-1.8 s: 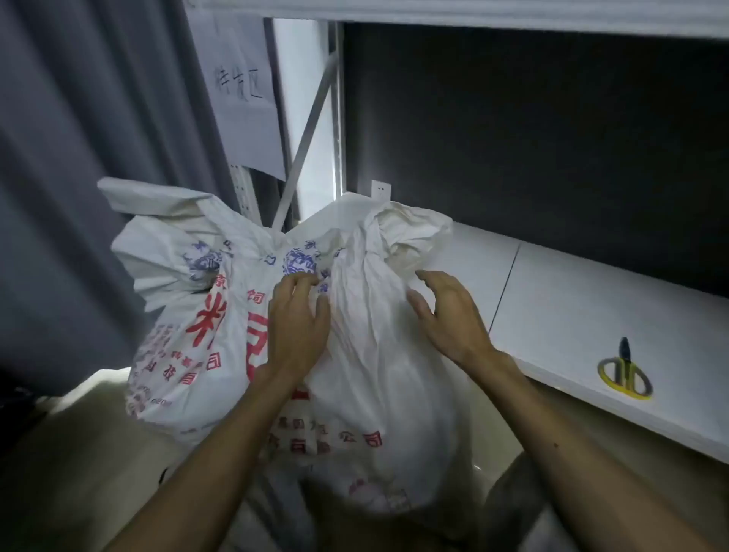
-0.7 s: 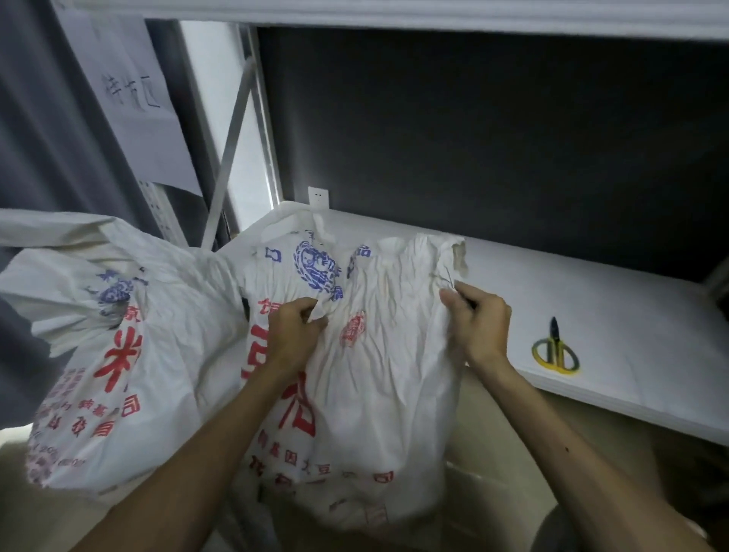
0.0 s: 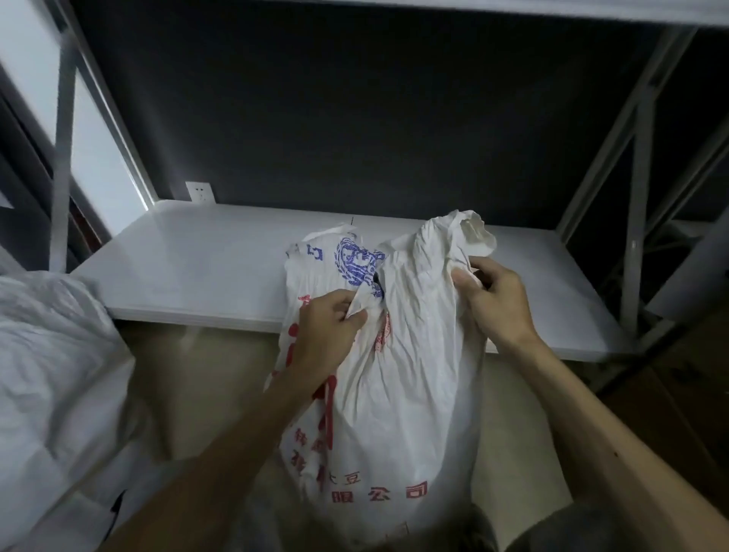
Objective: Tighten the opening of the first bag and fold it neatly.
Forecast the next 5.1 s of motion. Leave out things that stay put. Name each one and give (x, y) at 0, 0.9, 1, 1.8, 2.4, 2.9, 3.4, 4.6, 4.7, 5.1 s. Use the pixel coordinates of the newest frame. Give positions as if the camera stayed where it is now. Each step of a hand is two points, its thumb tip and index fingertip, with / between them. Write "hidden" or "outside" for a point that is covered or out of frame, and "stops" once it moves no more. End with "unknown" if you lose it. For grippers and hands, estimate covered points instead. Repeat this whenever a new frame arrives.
white woven sack with red and blue print: (387, 387) (370, 389) (371, 389) (366, 384) (355, 380) (367, 377) (370, 374) (390, 372) (393, 372) (397, 365)
left hand: (364, 309)/(366, 301) (419, 263)/(401, 257) (410, 268)/(398, 262) (413, 263)/(410, 261) (307, 260)/(253, 252) (312, 279)/(299, 305) (339, 281)/(338, 275) (405, 276)/(407, 277) (408, 281)/(409, 281) (422, 269)/(412, 268)
right hand: (456, 269)/(449, 267) (439, 309)/(413, 289) (427, 304)/(413, 293) (419, 282)/(432, 285) (457, 276)/(444, 269) (466, 280)/(450, 287) (460, 248)/(451, 279) (456, 251)/(464, 266) (458, 254)/(467, 269) (428, 266)/(430, 285)

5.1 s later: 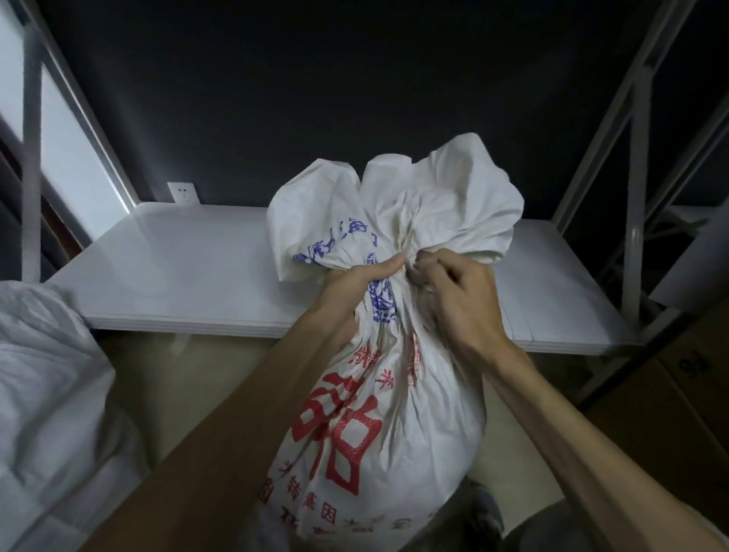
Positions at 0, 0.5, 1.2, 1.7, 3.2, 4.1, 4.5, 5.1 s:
white woven sack with red and blue print: (390, 370) (394, 370) (399, 369) (373, 358) (385, 360) (384, 358) (382, 365) (390, 373)
left hand: (413, 264)/(403, 263) (423, 269)/(402, 264) (427, 293)/(400, 264) (393, 282)/(373, 268) (393, 272)/(382, 262) (401, 266)/(376, 250) (403, 290)/(399, 272) (414, 280)/(398, 254)
right hand: (419, 261)/(422, 281) (433, 251)/(425, 269) (445, 241)/(452, 253) (446, 245)/(463, 245) (414, 264)/(410, 234) (398, 251)/(387, 257) (411, 231)/(418, 219) (421, 229)/(432, 232)

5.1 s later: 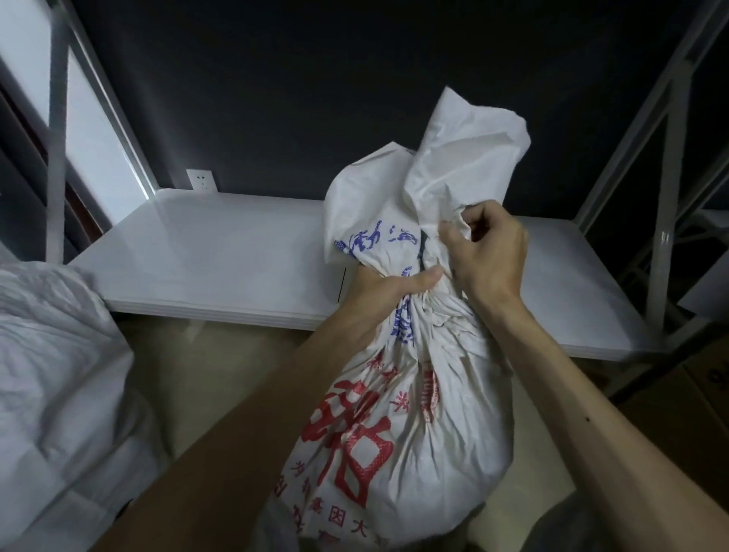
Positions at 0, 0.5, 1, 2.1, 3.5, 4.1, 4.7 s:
white woven sack with red and blue print: (410, 370) (400, 362) stops
left hand: (439, 277)/(422, 249) (415, 255)/(406, 257) (413, 253)/(393, 250) (431, 253)/(425, 257) (420, 252)/(406, 253) (416, 255)/(400, 254) (422, 253)/(408, 256)
right hand: (448, 224)/(460, 227) (402, 271)/(418, 250) (439, 260)/(435, 227) (430, 254)/(452, 271) (418, 267)/(408, 283) (410, 258)/(438, 293) (416, 267)/(426, 298)

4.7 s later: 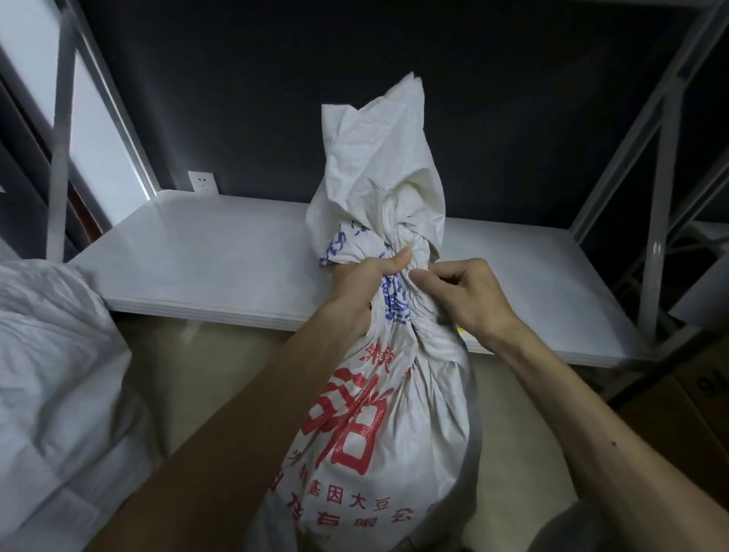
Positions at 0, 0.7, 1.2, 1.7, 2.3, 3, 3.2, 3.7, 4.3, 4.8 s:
left hand: (420, 257)/(407, 260) (416, 260)/(400, 251) (416, 260)/(398, 250) (417, 266)/(404, 259) (416, 266)/(407, 269) (434, 300)/(422, 290) (415, 286)/(409, 288) (424, 291)/(409, 281) (409, 282)/(403, 279) (417, 266)/(412, 263)
right hand: (414, 271)/(423, 301) (416, 262)/(414, 271) (408, 270)/(433, 304) (430, 276)/(441, 298) (430, 247)/(422, 268) (446, 197)/(465, 227) (423, 234)/(418, 243) (435, 204)/(445, 235) (411, 273)/(413, 290) (421, 286)/(436, 301)

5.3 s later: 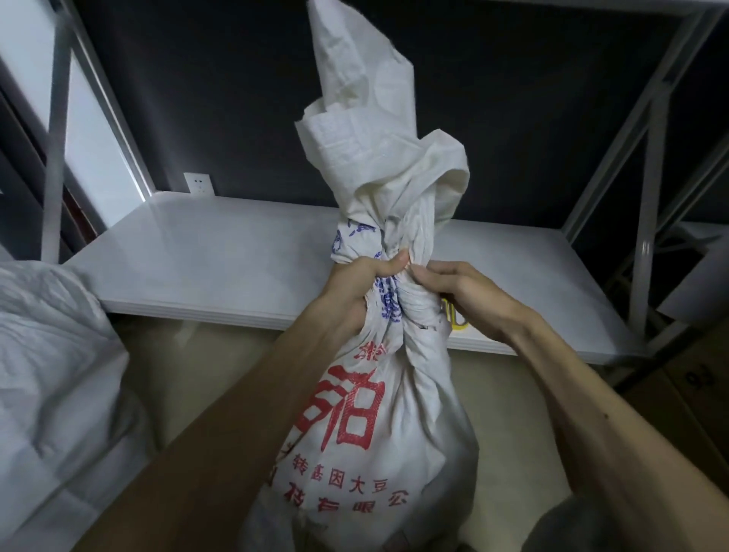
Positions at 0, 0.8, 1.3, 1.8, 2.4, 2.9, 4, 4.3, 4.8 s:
white woven sack with red and blue print: (393, 359) (390, 365) (390, 358) (393, 362) (388, 359) (399, 364) (373, 372) (360, 376) (351, 389)
left hand: (412, 263)/(411, 266) (407, 260)/(389, 254) (417, 257)/(408, 245) (428, 251)/(421, 239) (416, 253)/(415, 236) (411, 249)/(415, 257) (390, 266)/(387, 281) (386, 279)/(378, 290) (392, 291)/(385, 314)
right hand: (409, 269)/(406, 290) (406, 277)/(426, 305) (415, 280)/(401, 294) (430, 272)/(434, 300) (414, 278)/(399, 298) (408, 261)/(435, 299) (403, 258)/(440, 194) (393, 284)/(407, 210) (399, 270)/(393, 259)

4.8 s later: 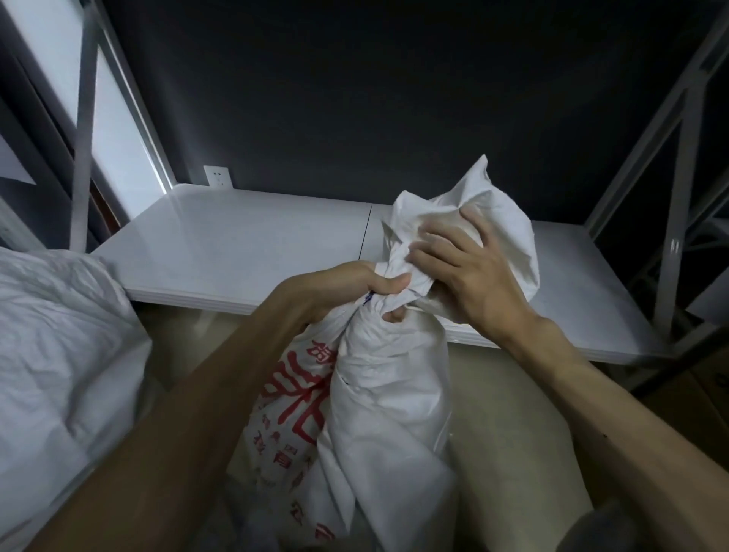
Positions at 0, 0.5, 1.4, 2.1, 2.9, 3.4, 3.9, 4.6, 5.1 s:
white woven sack with red and blue print: (370, 381) (389, 385) (381, 394) (384, 405) (384, 392) (389, 400) (392, 403) (389, 398) (395, 404)
left hand: (412, 284)/(406, 307) (424, 309)/(402, 302) (407, 321)/(400, 325) (393, 328)/(381, 295) (409, 326)/(395, 316) (409, 329)/(391, 296) (397, 327)/(406, 289) (406, 336)/(403, 323) (396, 327)/(393, 293)
right hand: (420, 263)/(414, 253) (445, 269)/(434, 270) (423, 290)/(420, 258) (440, 275)/(434, 266) (422, 318)/(413, 282) (428, 298)/(426, 270) (443, 330)/(421, 298) (424, 311)/(431, 264) (425, 295)/(430, 296)

